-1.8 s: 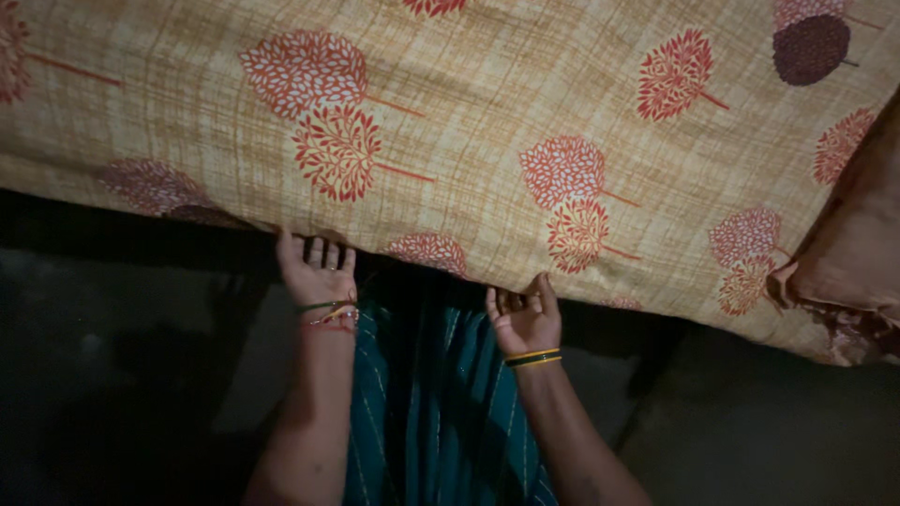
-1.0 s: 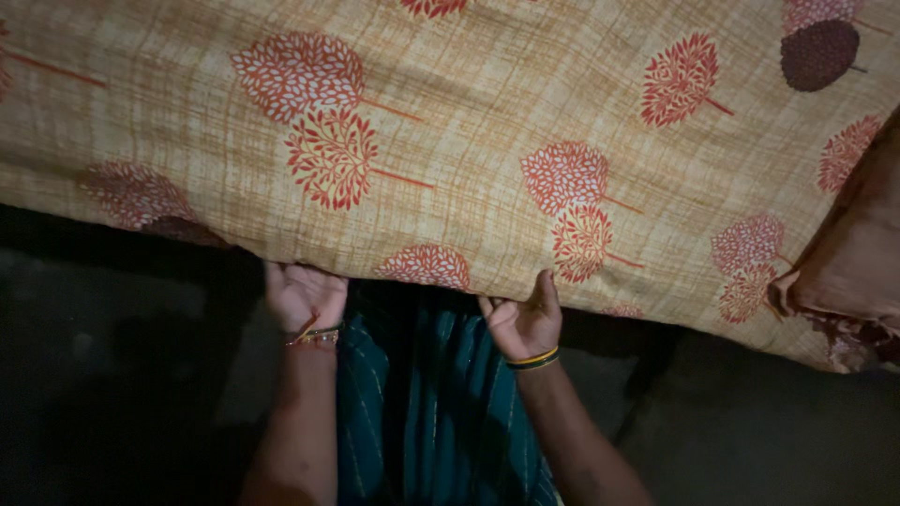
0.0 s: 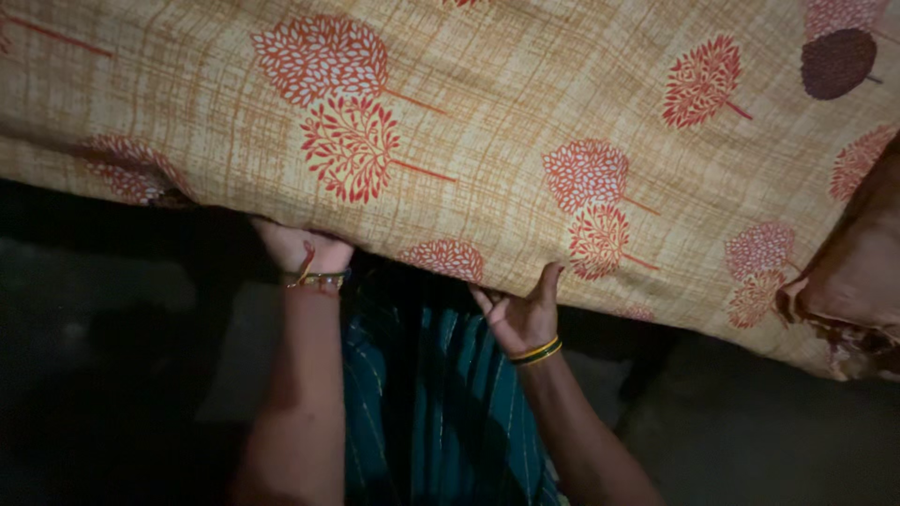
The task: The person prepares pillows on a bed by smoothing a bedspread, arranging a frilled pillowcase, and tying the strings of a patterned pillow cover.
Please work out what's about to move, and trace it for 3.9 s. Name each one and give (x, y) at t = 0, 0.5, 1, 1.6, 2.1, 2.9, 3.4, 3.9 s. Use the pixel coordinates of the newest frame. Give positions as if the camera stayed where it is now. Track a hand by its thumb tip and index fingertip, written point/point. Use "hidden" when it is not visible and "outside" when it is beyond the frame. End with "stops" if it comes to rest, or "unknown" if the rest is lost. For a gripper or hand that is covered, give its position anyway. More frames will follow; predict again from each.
left hand: (245, 186)/(296, 141) (236, 215)/(258, 175) (344, 222)/(297, 179) (315, 155)/(279, 77) (225, 57)/outside (227, 62)/outside (214, 70)/outside (102, 212)/(78, 204)
right hand: (563, 270)/(523, 246) (470, 306)/(465, 286) (426, 249)/(444, 190) (424, 247)/(446, 194) (426, 248)/(447, 195) (425, 247)/(446, 193) (425, 246)/(450, 192) (342, 268)/(352, 243)

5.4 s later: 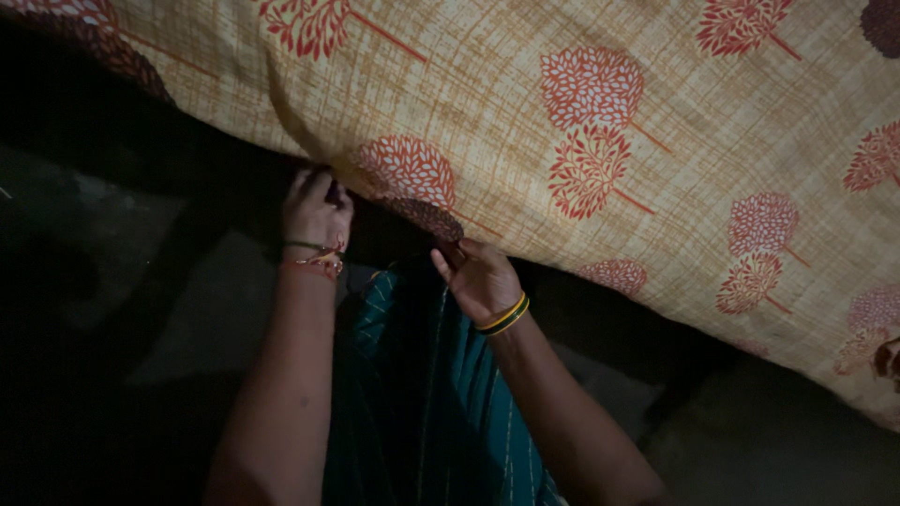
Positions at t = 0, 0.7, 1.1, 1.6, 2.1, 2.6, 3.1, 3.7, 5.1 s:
left hand: (317, 174)/(315, 163) (309, 146)/(333, 130) (297, 150)/(329, 119) (307, 124)/(347, 96) (308, 139)/(259, 74) (165, 39)/(112, 37) outside outside/(30, 64) (454, 39)/outside
right hand: (468, 242)/(463, 232) (420, 257)/(434, 208) (418, 260)/(438, 206) (416, 254)/(421, 203) (425, 154)/(454, 80) (423, 157)/(450, 88) (424, 158)/(449, 94) (424, 158)/(450, 92) (419, 165)/(445, 105)

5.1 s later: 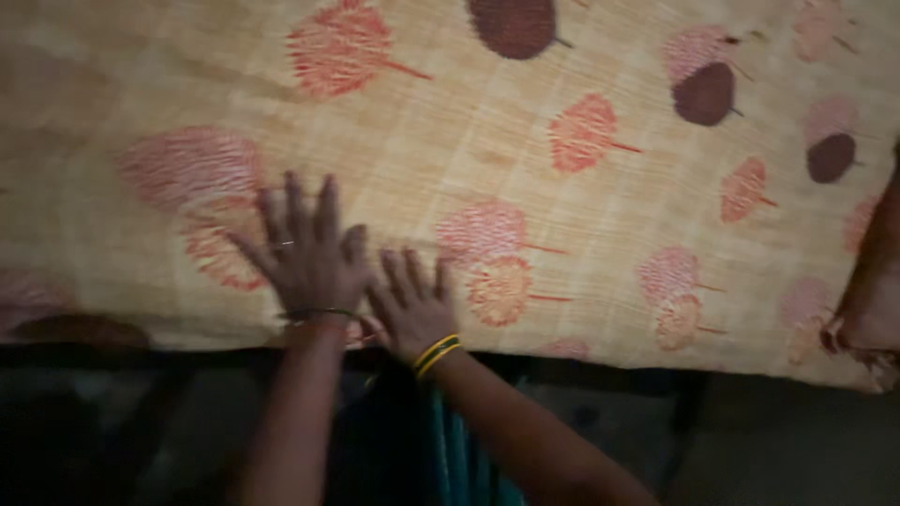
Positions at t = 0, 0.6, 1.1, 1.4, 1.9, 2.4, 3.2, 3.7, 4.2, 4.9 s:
left hand: (362, 230)/(329, 181) (358, 236)/(333, 187) (352, 233)/(319, 185) (443, 224)/(417, 177) (549, 216)/(544, 171) (550, 216)/(546, 170) (547, 215)/(546, 169) (542, 218)/(541, 170) (756, 164)/(715, 144) (501, 137)/(470, 105)
right hand: (365, 317)/(371, 270) (615, 228)/(651, 184) (766, 284)/(806, 271) (660, 262)/(695, 230) (653, 220)/(682, 177) (711, 213)/(757, 184) (741, 158)/(782, 133) (765, 182)/(808, 166) (763, 186)/(799, 175) (766, 186)/(806, 167)

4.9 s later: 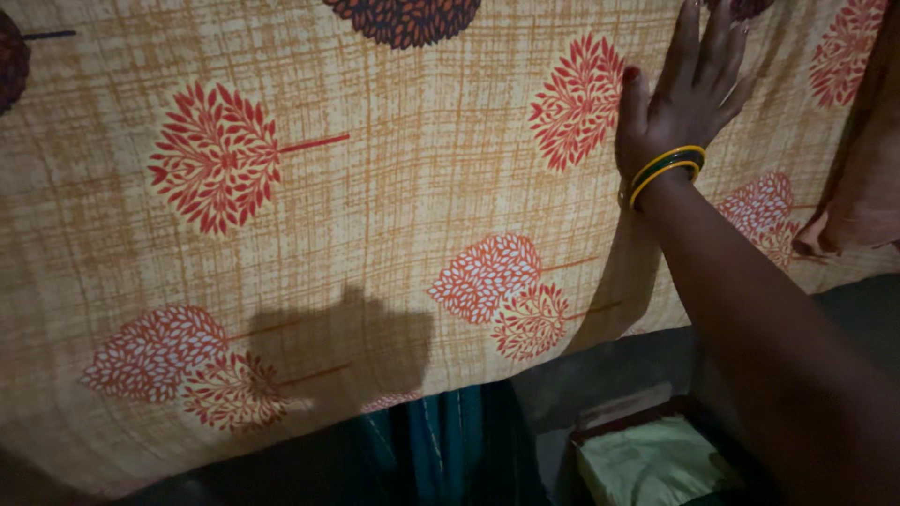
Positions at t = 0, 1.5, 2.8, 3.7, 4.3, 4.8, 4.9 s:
left hand: (149, 185)/(87, 155) (641, 117)/(643, 33) (622, 129)/(607, 55) outside (781, 183)/(800, 115) (749, 284)/(787, 257) (734, 297)/(768, 266)
right hand: (629, 69)/(692, 7) (784, 227)/(846, 181) (823, 1)/outside outside (815, 5)/outside outside outside

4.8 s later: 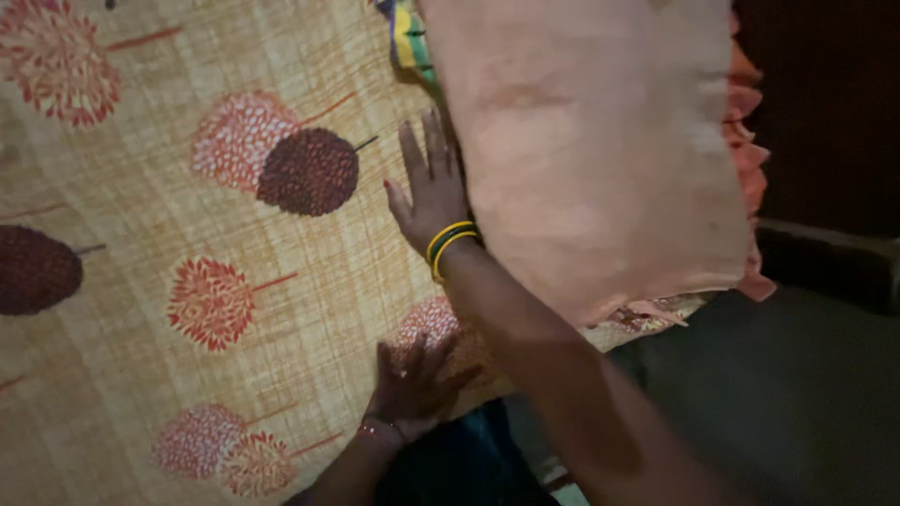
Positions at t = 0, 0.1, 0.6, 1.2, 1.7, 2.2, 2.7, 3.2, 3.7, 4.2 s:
peach frilled pillow: (591, 134) (591, 134) (569, 139) (579, 154) (634, 154) (497, 202) (463, 227) (466, 225) (468, 224) (458, 219)
left hand: (460, 392)/(476, 365) (458, 402)/(477, 370) (456, 407)/(478, 369) (525, 250)/(483, 189) (535, 228)/(487, 179) (193, 258)/(252, 193) (277, 311)/(232, 288) (430, 283)/(402, 241) (423, 278)/(415, 266) (464, 308)/(459, 297)
right hand: (387, 183)/(406, 121) (387, 186)/(405, 125) (676, 112)/(729, 78) (664, 115)/(720, 85) (753, 117)/(800, 45) (509, 316)/(477, 307) (497, 384)/(484, 356) (641, 242)/(654, 234) (620, 175)/(639, 148) (531, 219)/(572, 157)

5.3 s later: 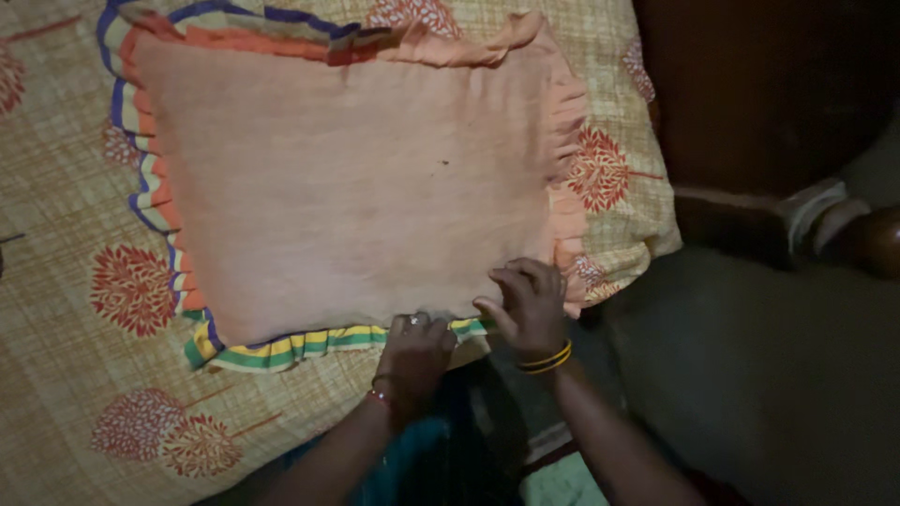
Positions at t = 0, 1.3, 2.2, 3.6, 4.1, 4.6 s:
peach frilled pillow: (366, 190) (390, 206) (489, 177) (478, 143) (485, 142) (496, 145)
left hand: (446, 349)/(446, 340) (404, 163)/(343, 133) (414, 218)/(371, 225) (391, 138)/(328, 113) (388, 108)/(311, 80) (419, 63)/(384, 35)
right hand: (480, 302)/(497, 273) (451, 340)/(466, 309) (599, 111)/(627, 82) (468, 134)/(504, 68) (473, 132)/(508, 68) (475, 127)/(515, 60)

